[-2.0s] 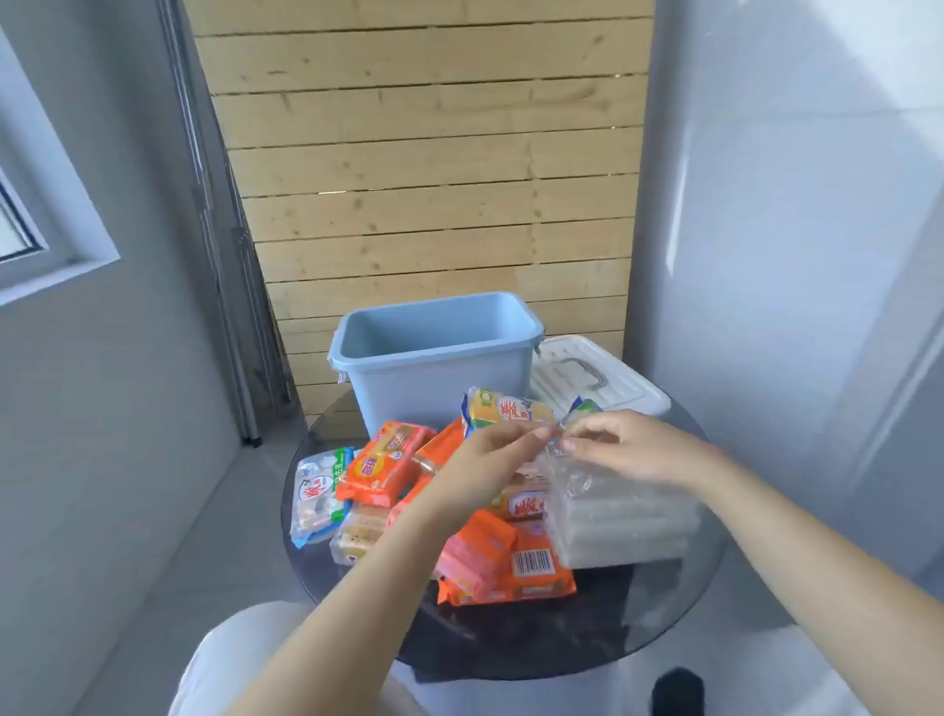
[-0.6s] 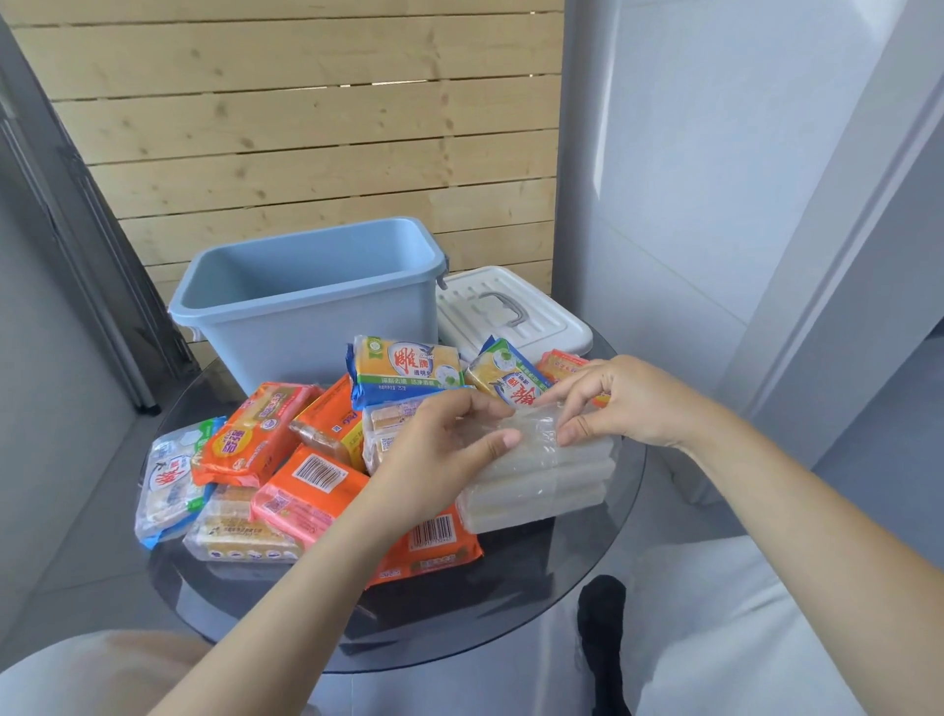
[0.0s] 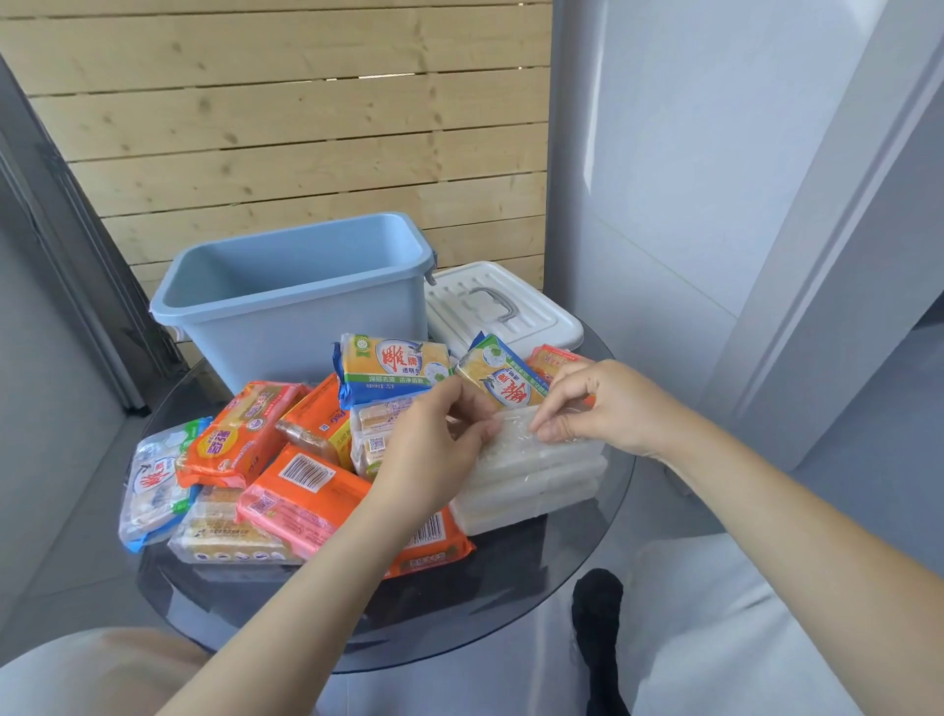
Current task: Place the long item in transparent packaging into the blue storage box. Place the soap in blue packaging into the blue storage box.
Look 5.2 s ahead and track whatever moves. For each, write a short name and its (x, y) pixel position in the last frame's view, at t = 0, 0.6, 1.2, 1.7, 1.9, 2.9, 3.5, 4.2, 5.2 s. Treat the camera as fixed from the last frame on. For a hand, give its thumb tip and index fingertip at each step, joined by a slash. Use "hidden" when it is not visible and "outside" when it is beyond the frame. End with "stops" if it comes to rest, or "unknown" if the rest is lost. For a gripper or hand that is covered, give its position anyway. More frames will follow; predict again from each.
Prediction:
long white item in transparent packaging: (528, 477) (530, 474) (531, 476) (531, 475) (536, 456) (280, 261) (295, 314) (285, 304) (257, 282)
left hand: (495, 419)/(493, 417) (525, 486)/(519, 427) (522, 470)/(514, 423) (523, 474)/(519, 421) (520, 444)/(514, 402) (266, 243)/(270, 226) (278, 305)/(288, 287) (273, 282)/(274, 284) (356, 332)/(347, 326)
right hand: (530, 437)/(530, 425) (524, 432)/(538, 431) (564, 456)/(539, 424) (550, 459)/(526, 428) (550, 422)/(528, 401) (292, 240)/(285, 228) (313, 305)/(299, 294) (305, 276)/(291, 280) (398, 343)/(391, 303)

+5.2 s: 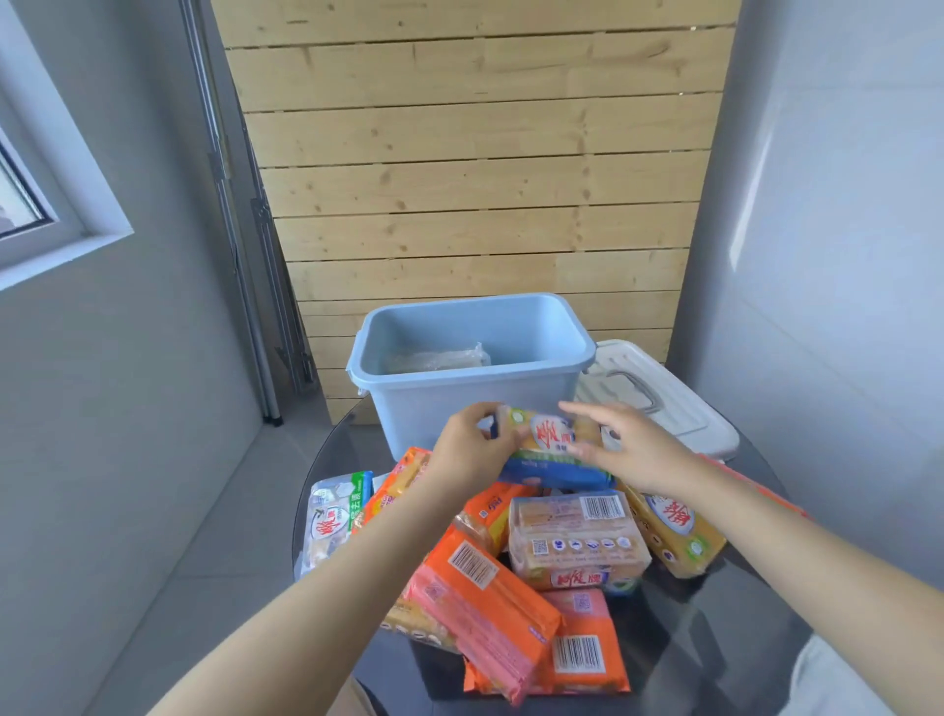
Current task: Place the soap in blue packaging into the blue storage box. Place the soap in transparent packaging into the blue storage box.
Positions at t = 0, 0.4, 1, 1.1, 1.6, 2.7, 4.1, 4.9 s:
soap in blue and yellow packaging: (552, 446) (547, 399) (469, 323) (464, 323) (435, 347) stops
soap in transparent packaging: (577, 539) (577, 539) (577, 539) hidden hidden (582, 539) (519, 308) (521, 366)
left hand: (524, 425)/(511, 414) (513, 382)/(505, 367) (439, 290)/(444, 315) (436, 295)/(439, 317) (430, 305)/(428, 335) (568, 550)/(565, 491) (502, 315)/(503, 275) (506, 347)/(501, 348)
right hand: (564, 443)/(555, 398) (578, 381)/(581, 346) (489, 301)/(497, 303) (481, 306)/(488, 311) (457, 347)/(467, 347) (588, 548)/(564, 495) (527, 309)/(497, 281) (526, 363)/(514, 347)

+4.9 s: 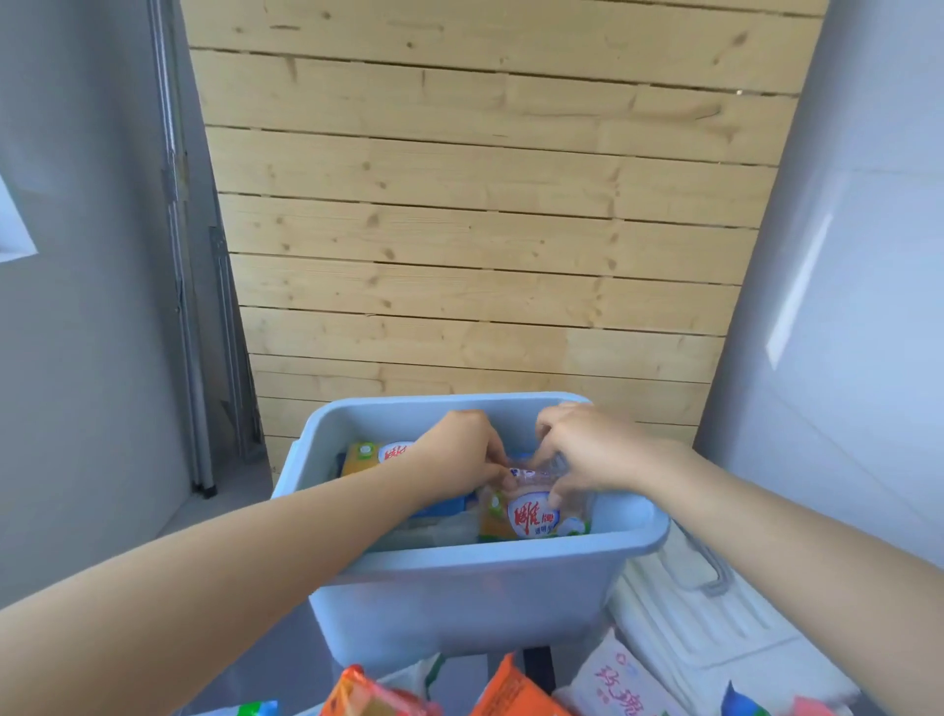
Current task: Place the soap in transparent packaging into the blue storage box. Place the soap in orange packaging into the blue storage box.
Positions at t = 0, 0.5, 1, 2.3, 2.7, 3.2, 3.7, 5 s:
Tide soap in orange packaging: (513, 694) (513, 694) (513, 694) outside outside (562, 457) (520, 470) (524, 529)
left hand: (513, 476)/(505, 472) (509, 495)/(502, 481) (505, 515)/(486, 491) outside/(539, 653) outside/(610, 665) (633, 473)/(650, 369) (519, 466)/(537, 392) (509, 456)/(507, 534)
right hand: (542, 504)/(523, 470) (549, 513)/(541, 475) (545, 506)/(526, 477) outside/(632, 694) outside/(619, 668) (698, 441)/(638, 376) (540, 415)/(546, 415) (518, 478)/(535, 527)

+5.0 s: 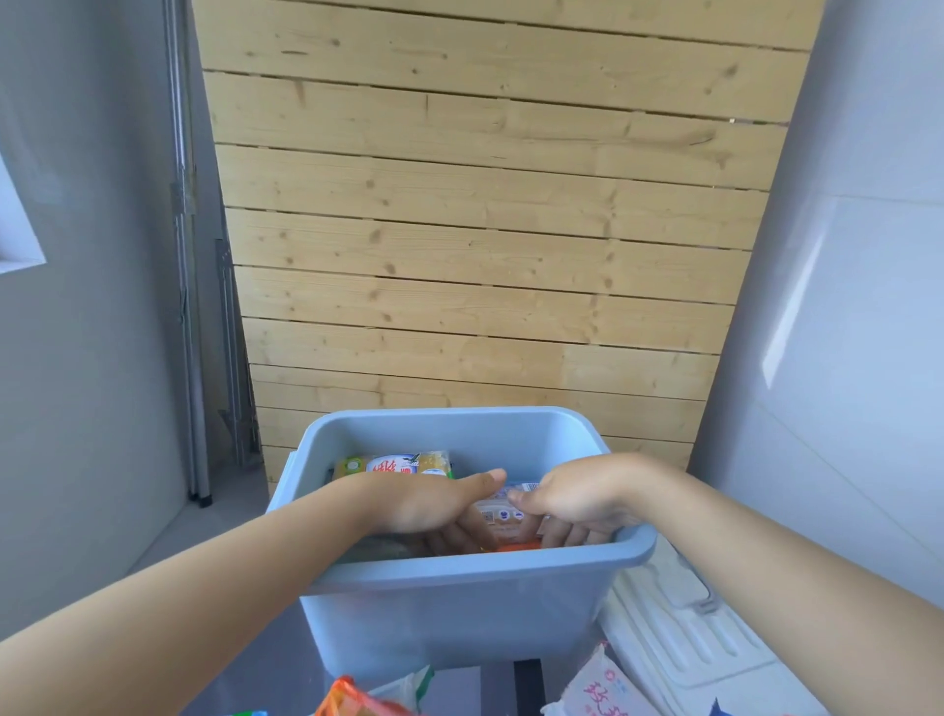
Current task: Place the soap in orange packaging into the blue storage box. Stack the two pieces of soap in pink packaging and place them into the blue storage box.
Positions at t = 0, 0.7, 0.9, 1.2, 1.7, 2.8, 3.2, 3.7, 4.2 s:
pink-orange soap pack with yellow logo: (357, 700) (357, 700) (357, 700) outside outside outside outside outside (504, 545)
pink-orange soap pack with small barcode: outside outside outside outside outside outside outside outside (493, 471)
left hand: (500, 471)/(497, 549) (517, 446)/(533, 490) (487, 580)/(510, 590) outside/(417, 683) outside/(381, 688) outside/(376, 715) outside/(291, 693) outside/(329, 675) (452, 601)/(441, 405)
right hand: (509, 493)/(526, 542) (571, 457)/(544, 485) (597, 555)/(557, 562) outside outside outside (382, 715)/(386, 697) outside (557, 452)/(545, 490)

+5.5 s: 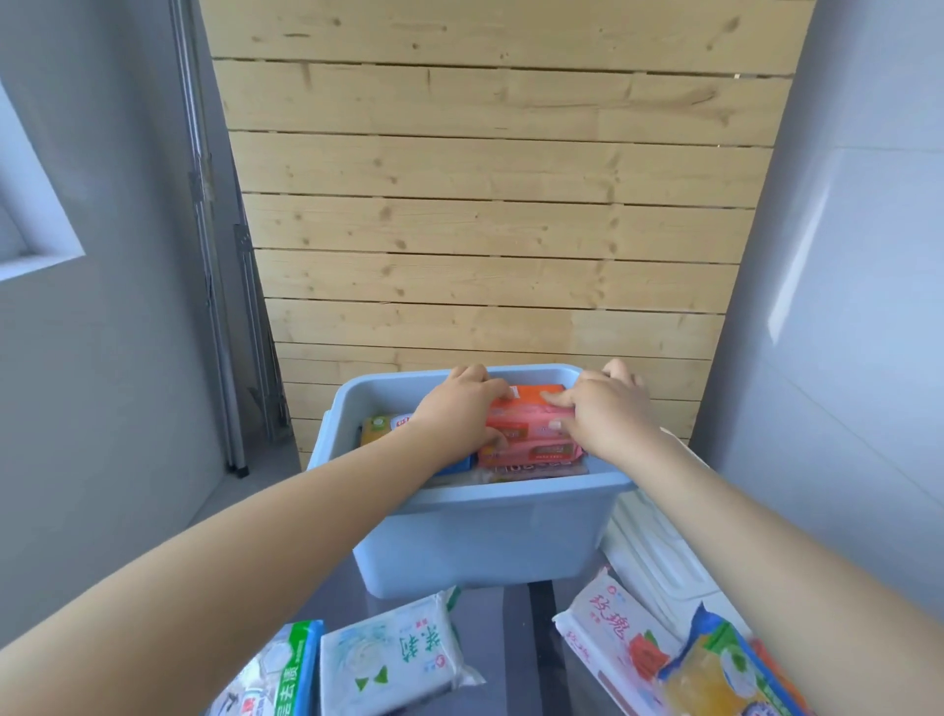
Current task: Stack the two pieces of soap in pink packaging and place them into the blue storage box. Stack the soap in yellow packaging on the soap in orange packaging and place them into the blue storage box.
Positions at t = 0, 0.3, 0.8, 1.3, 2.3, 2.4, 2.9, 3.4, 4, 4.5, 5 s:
soap in yellow packaging with green edge: (730, 679) (730, 679) (730, 679) outside outside outside outside outside outside (668, 708) (482, 397)
orange soap pack with large barcode: outside outside outside outside outside outside outside outside outside outside (483, 456)
left hand: (507, 440)/(510, 389) (535, 416)/(523, 381) (705, 602)/(699, 561) (733, 661)/(690, 600) outside outside outside outside outside (582, 693)/(555, 571) (425, 381)/(442, 348)
right hand: (542, 409)/(537, 382) (555, 418)/(551, 385) (727, 619)/(703, 576) outside/(713, 632) outside outside outside outside outside outside/(657, 639) (510, 468)/(468, 346)

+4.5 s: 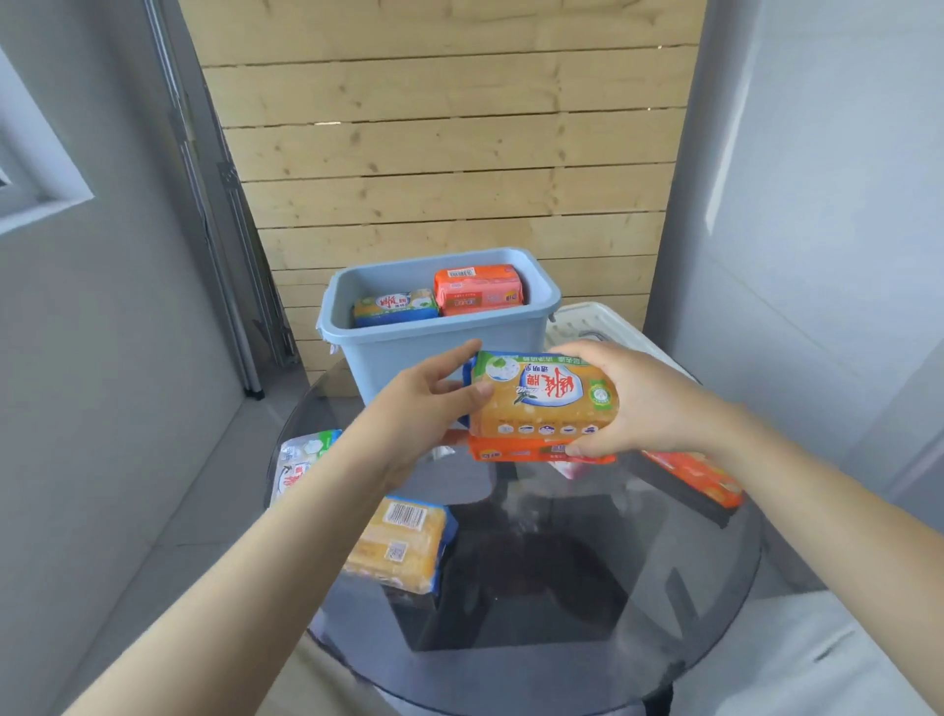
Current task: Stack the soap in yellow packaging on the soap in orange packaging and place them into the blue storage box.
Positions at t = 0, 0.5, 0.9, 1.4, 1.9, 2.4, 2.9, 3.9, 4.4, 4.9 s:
soap in yellow packaging with green edge: (541, 394) (427, 240) (405, 284) (407, 300) (393, 308) (393, 327) (397, 329) hidden hidden hidden
orange soap pack with large barcode: (540, 446) (446, 305) (422, 343) hidden hidden hidden hidden hidden hidden hidden
left hand: (487, 379)/(479, 336) (391, 238)/(403, 219) (379, 266)/(391, 286) (393, 257)/(398, 304) (386, 246)/(409, 294) (416, 251)/(419, 313) (448, 262)/(445, 322) (377, 217)/(418, 263) (383, 297)/(419, 317) (428, 422)/(416, 401)
right hand: (562, 453)/(535, 359) (454, 292)/(419, 212) (430, 322)/(402, 275) (424, 326)/(396, 290) (432, 287)/(423, 298) (436, 306)/(434, 334) (435, 288)/(438, 340) (439, 250)/(420, 301) (500, 273)/(463, 311) (523, 405)/(515, 405)

